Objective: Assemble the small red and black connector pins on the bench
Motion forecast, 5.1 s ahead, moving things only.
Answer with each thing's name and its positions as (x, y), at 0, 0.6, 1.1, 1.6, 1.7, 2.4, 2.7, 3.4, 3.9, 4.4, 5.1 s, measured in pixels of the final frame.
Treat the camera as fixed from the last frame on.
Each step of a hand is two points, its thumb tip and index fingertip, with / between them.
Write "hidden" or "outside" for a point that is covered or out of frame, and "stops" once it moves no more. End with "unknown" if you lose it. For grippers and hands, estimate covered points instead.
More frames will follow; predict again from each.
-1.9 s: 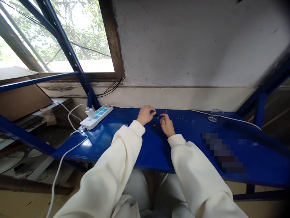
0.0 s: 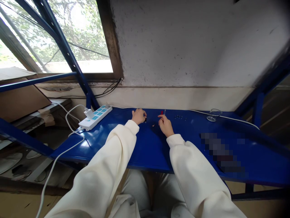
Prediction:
red connector: (162, 113) (162, 113) (162, 113) (161, 112) (160, 111) (154, 119) (155, 123) (157, 124) (156, 125) (158, 125) (156, 121)
clear plastic sleeve: (165, 112) (165, 112) (165, 112) hidden hidden hidden hidden (159, 120) (160, 119) (160, 121) (161, 123)
left hand: (145, 117)/(146, 117) (149, 113)/(150, 111) (156, 122)/(158, 121) (157, 123)/(159, 123) (156, 123)/(159, 120) (153, 122)/(155, 122) (153, 124)/(155, 125) (157, 128)/(157, 125) (154, 125)/(155, 126) (157, 127)/(157, 127) (152, 122)/(153, 122)
right hand: (161, 121)/(158, 117) (162, 120)/(159, 118) (164, 118)/(167, 115) (160, 115)/(162, 115) (160, 114)/(161, 114) (157, 122)/(157, 122) (157, 123)/(157, 124) (158, 124)/(158, 126) (160, 124)/(160, 125) (161, 124)/(162, 125) (162, 124)/(162, 125)

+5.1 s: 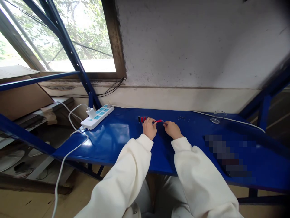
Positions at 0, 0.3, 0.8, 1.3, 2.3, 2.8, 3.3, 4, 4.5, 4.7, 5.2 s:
red connector: (159, 122) (159, 120) (162, 120) (161, 121) (152, 120) (152, 119) (152, 119) (152, 119) (155, 119) (156, 119) (159, 120)
left hand: (155, 123)/(156, 122) (156, 121)/(157, 119) (159, 123)/(161, 116) (159, 122)/(160, 118) (143, 117)/(146, 117) (160, 126)/(157, 131) (158, 124)/(155, 130) (157, 124)/(155, 127) (155, 122)/(152, 115) (154, 121)/(155, 118) (156, 119)/(157, 118)
right hand: (165, 125)/(164, 125) (165, 124)/(163, 123) (162, 123)/(163, 119) (160, 123)/(160, 121) (151, 124)/(152, 122) (161, 124)/(162, 127) (160, 125)/(162, 129) (161, 125)/(162, 128) (163, 117)/(161, 119) (163, 118)/(161, 120) (164, 117)/(161, 124)

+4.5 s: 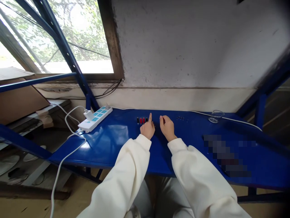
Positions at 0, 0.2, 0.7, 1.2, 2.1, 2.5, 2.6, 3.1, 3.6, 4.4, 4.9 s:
black connector: (147, 120) (147, 120) (147, 120) (147, 120) (147, 120) (147, 120) (147, 120) (147, 120) (147, 120) (151, 120) (155, 120)
red connector: (153, 120) (154, 120) (157, 121) (155, 121) (154, 126) (165, 115) (165, 116) (163, 115) stops
clear plastic sleeve: hidden hidden hidden (163, 117) (157, 125) (160, 121) (161, 120) (164, 116) (166, 113) stops
left hand: (154, 123)/(151, 116) (152, 122)/(153, 118) (155, 120)/(156, 119) (153, 118)/(154, 119) (152, 119)/(154, 119) (157, 126)/(159, 126) (157, 127)/(160, 128) (158, 127)/(161, 128) (158, 129)/(160, 128) (150, 124)/(146, 115) (154, 121)/(155, 119)
right hand: (162, 117)/(159, 120) (162, 118)/(159, 121) (163, 118)/(160, 125) (169, 115)/(166, 123) (153, 128)/(155, 129) (163, 118)/(164, 118) (163, 117)/(164, 117) (163, 117)/(163, 117) (164, 118)/(164, 117) (159, 123)/(159, 123) (162, 120)/(161, 124)

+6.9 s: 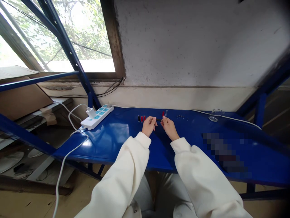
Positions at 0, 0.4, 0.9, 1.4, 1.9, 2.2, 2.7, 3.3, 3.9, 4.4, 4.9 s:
black connector: (156, 119) (155, 119) (156, 121) (156, 121) (164, 118) (165, 115) (165, 115) (164, 116) stops
clear plastic sleeve: hidden (161, 116) (158, 117) hidden hidden hidden hidden hidden (167, 115) stops
left hand: (156, 117)/(157, 120) (156, 117)/(155, 120) (156, 117)/(158, 119) (155, 118)/(157, 119) (157, 123)/(159, 124) (158, 124)/(160, 126) (158, 124)/(160, 125) (159, 127)/(161, 128) (157, 126)/(159, 125) (149, 123)/(143, 113) (149, 119)/(151, 117)
right hand: (164, 117)/(162, 123) (166, 116)/(163, 121) (158, 121)/(158, 123) (155, 124)/(156, 125) (164, 118)/(165, 120) (163, 116)/(164, 118) (164, 116)/(164, 118) (166, 117)/(166, 118) (165, 118)/(167, 119) (166, 121)/(169, 120) (159, 122)/(160, 125)

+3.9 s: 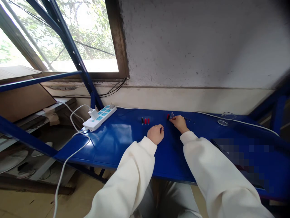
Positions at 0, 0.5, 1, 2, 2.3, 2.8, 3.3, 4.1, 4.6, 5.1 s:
red connector: (149, 121) (152, 121) (155, 121) (162, 123) (160, 126) (162, 125) (173, 122) (170, 120) stops
clear plastic sleeve: hidden hidden hidden (164, 120) (160, 120) hidden hidden hidden hidden (174, 121)
left hand: (162, 129)/(164, 128) (153, 126)/(147, 115) (154, 121)/(156, 120) (160, 118)/(159, 122) (160, 119)/(159, 122) (160, 121)/(162, 122) (162, 126)/(164, 126) (164, 129)/(167, 129) stops
right hand: (170, 120)/(171, 121) (171, 123)/(174, 122) (164, 125)/(165, 128) (168, 119)/(166, 121) (161, 124)/(161, 126) (160, 126)/(160, 127) (171, 123)/(171, 124) (170, 122)/(170, 121) (171, 121)/(172, 123) (172, 124)/(174, 123)

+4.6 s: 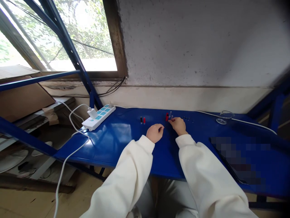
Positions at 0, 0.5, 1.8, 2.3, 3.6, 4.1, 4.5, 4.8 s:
red connector: (145, 121) (145, 121) (145, 121) (145, 121) hidden hidden (156, 121) (159, 121)
left hand: (162, 128)/(165, 129) (162, 128)/(165, 128) (163, 128)/(165, 129) (163, 128)/(165, 129) (149, 123)/(144, 113) (146, 121)/(144, 116) (154, 119)/(156, 119) (158, 119)/(159, 120)
right hand: (169, 120)/(170, 122) (171, 123)/(173, 122) (175, 115)/(176, 114) (174, 121)/(174, 120) (174, 122)/(173, 120) (161, 122)/(162, 125) (162, 121)/(163, 126) (163, 120)/(163, 128)

